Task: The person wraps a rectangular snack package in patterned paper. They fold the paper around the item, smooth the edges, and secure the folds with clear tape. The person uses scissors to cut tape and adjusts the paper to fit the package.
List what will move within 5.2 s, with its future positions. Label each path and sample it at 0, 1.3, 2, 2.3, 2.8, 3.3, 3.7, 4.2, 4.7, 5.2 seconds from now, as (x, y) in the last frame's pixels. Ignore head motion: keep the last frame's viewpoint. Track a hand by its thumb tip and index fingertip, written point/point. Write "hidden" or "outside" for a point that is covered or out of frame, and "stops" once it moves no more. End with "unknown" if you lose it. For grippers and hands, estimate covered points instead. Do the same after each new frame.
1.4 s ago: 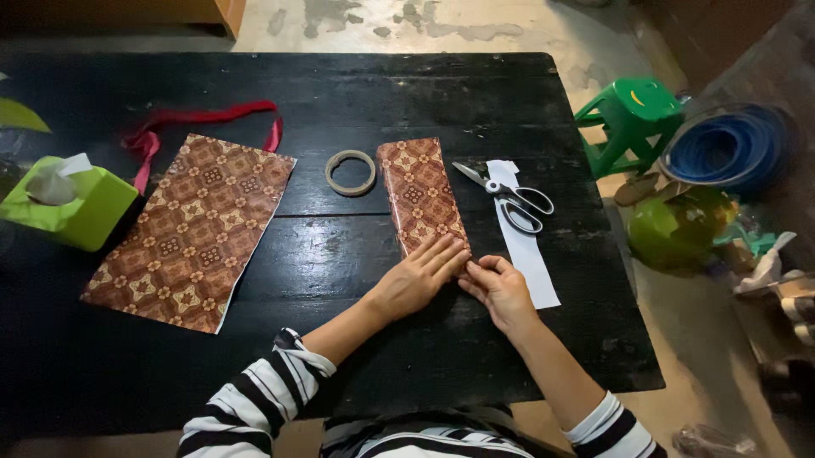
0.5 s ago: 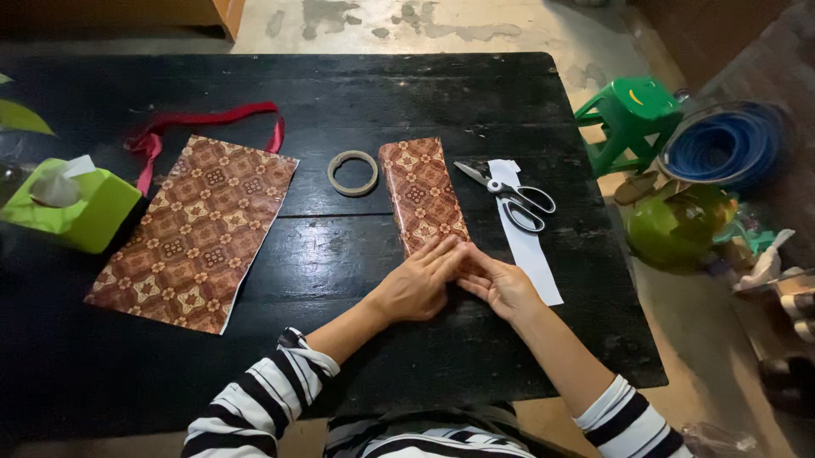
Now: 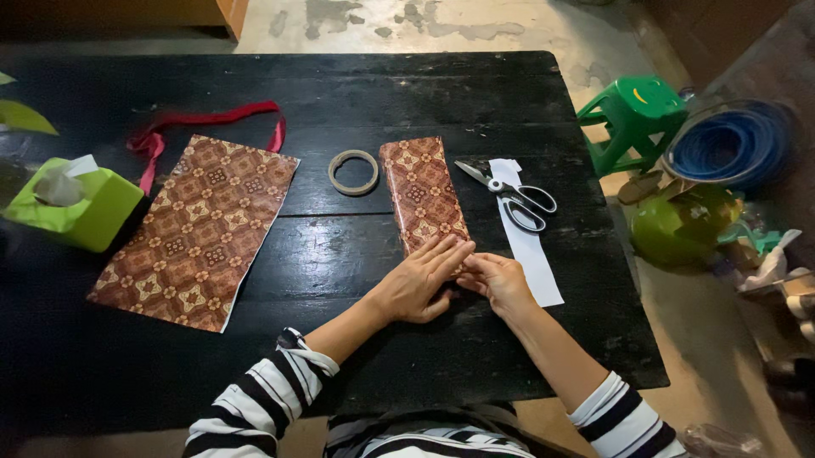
left hand: (445, 297)/(467, 243) (421, 268)/(411, 267) (425, 265)/(431, 216) (425, 265)/(437, 233) (424, 264)/(435, 244) (422, 266)/(437, 246) (425, 269)/(434, 255) (428, 277)/(435, 258) (422, 261)/(428, 221) (425, 259)/(432, 233)
right hand: (471, 256)/(464, 258) (458, 262)/(478, 252) (459, 257)/(461, 236) stops

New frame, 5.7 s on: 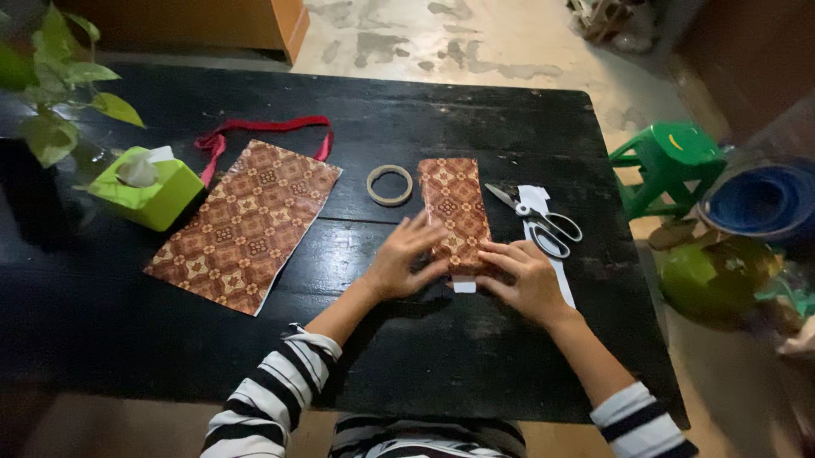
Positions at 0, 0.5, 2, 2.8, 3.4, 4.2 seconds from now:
roll of tape: (390, 184) (393, 185) (426, 216) (437, 215) (434, 219) (415, 240)
left hand: (440, 269)/(442, 235) (397, 196)/(392, 195) (446, 252)/(440, 240) (455, 248)/(449, 243) (451, 249)/(448, 241) (418, 239)/(426, 219)
right hand: (482, 281)/(482, 252) (482, 240)/(480, 224) (448, 243)/(460, 222) (454, 244)/(464, 234) (466, 246)/(467, 231) (549, 247)/(562, 226)

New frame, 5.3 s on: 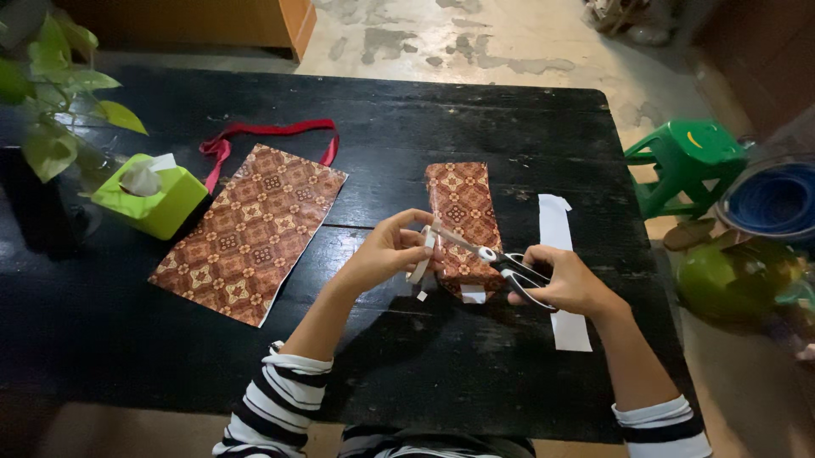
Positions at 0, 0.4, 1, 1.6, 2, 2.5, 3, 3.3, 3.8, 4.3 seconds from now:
package wrapped in brown patterned paper: (465, 226) (465, 226) (465, 226) (482, 224) (478, 221) (473, 223) (471, 221) (471, 223) (470, 225) (465, 227)
roll of tape: (420, 257) (420, 259) (382, 246) (386, 253) (386, 253) (386, 253) (386, 253) (386, 253) (386, 253) (392, 260)
black and white scissors: (498, 261) (496, 262) (558, 243) (563, 251) stops
left hand: (430, 249)/(439, 227) (430, 252)/(440, 230) (402, 261)/(416, 242) (476, 314)/(498, 296) (483, 290)/(499, 247) (486, 279)/(499, 253) (482, 280)/(499, 254) (480, 281)/(499, 256) (467, 292)/(499, 257) (406, 262)/(411, 232)
right hand: (509, 301)/(527, 282) (513, 295)/(527, 283) (559, 272)/(588, 268) (508, 307)/(510, 296) (511, 299)/(513, 291) (505, 287)/(508, 280) (501, 285)/(508, 286) (503, 283)/(522, 276) (507, 282)/(514, 270) (515, 272)/(518, 259)

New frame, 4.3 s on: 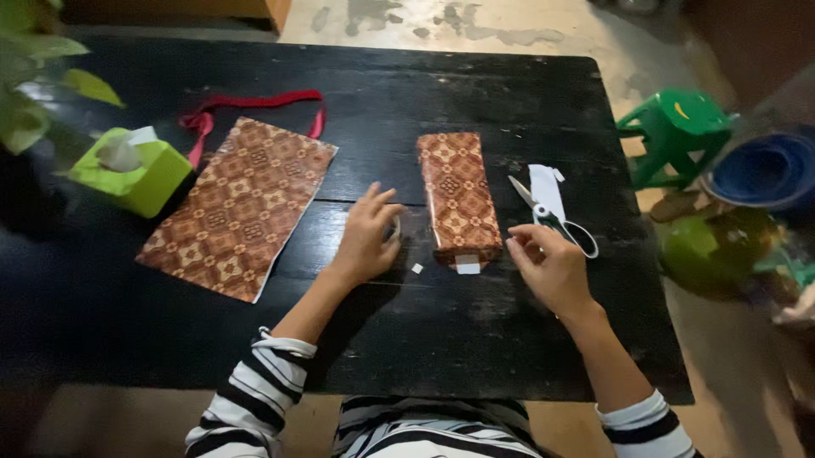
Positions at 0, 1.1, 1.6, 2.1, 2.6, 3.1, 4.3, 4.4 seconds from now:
roll of tape: (385, 234) (425, 251) (409, 256) (401, 250) (401, 251) (394, 256) (370, 243) (370, 243)
black and white scissors: (550, 219) (550, 219) (552, 222) (560, 226) (481, 257) (478, 257) (567, 230) (567, 230)
left hand: (399, 235)/(404, 204) (434, 273)/(428, 213) (423, 263)/(422, 226) (414, 253)/(416, 216) (415, 255)/(419, 214) (411, 260)/(418, 221) (419, 292)/(429, 269) (429, 294)/(445, 270)
right hand: (510, 244)/(513, 231) (447, 245)/(445, 230) (560, 249)/(584, 235) (560, 272)/(581, 254) (502, 306)/(517, 281) (501, 305)/(517, 281) (503, 269)/(502, 259) (473, 281)/(473, 270)

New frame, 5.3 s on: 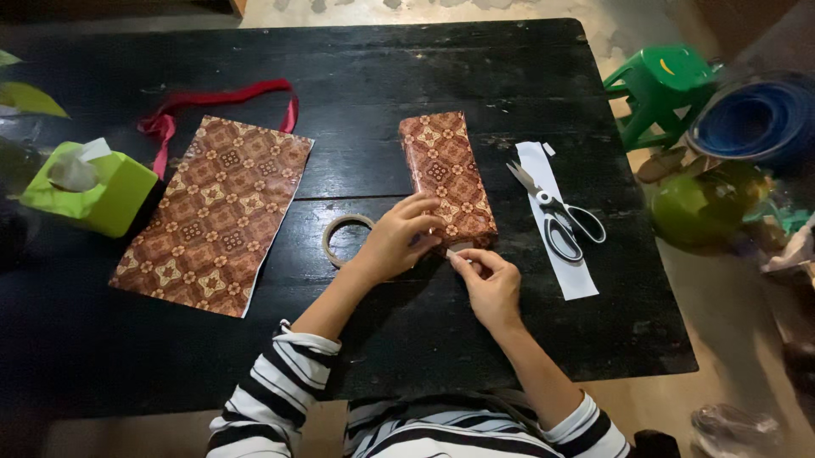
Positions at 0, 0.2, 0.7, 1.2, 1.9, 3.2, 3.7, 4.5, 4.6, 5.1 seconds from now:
left hand: (439, 240)/(441, 225) (438, 243)/(440, 234) (436, 243)/(437, 236) (439, 247)/(439, 237) (432, 250)/(441, 232) (470, 247)/(493, 213) stops
right hand: (453, 259)/(455, 258) (448, 258)/(450, 258) (448, 251)/(452, 248) (450, 249)/(458, 251) (451, 248)/(463, 253) (494, 254)/(490, 236) (492, 256)/(489, 236) (486, 252)/(488, 238) (484, 250)/(488, 239) (484, 241)/(492, 242)

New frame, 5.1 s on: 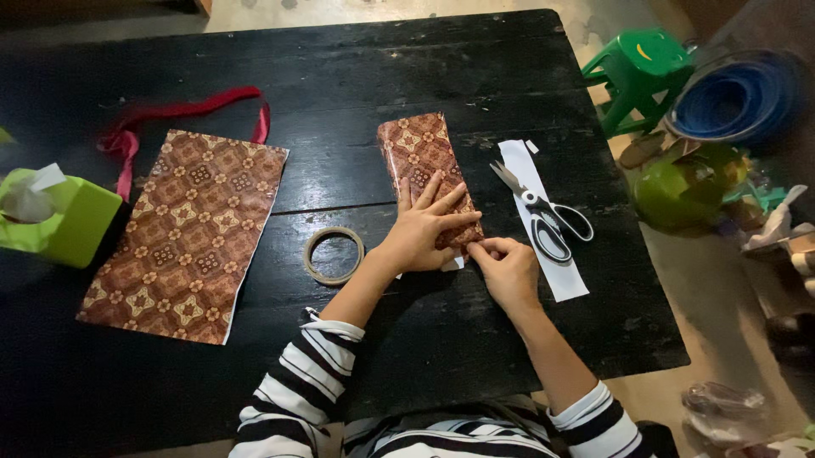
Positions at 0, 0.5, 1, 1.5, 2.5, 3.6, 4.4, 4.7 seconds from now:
package wrapped in brown patterned paper: (429, 184) (430, 184) (429, 185) (430, 185) (430, 198) (459, 201) stops
left hand: (460, 259)/(478, 217) (463, 259)/(479, 217) (461, 260)/(478, 218) (458, 258)/(466, 198) (415, 261)/(403, 199) (462, 210)/(487, 168) (468, 219)/(490, 180) (469, 221)/(491, 181)
right hand: (472, 247)/(480, 247) (473, 248)/(480, 247) (474, 250)/(480, 248) (473, 242)/(474, 226) (477, 246)/(465, 215) (493, 212)/(491, 198) (489, 219)/(477, 204) (498, 224)/(479, 207)

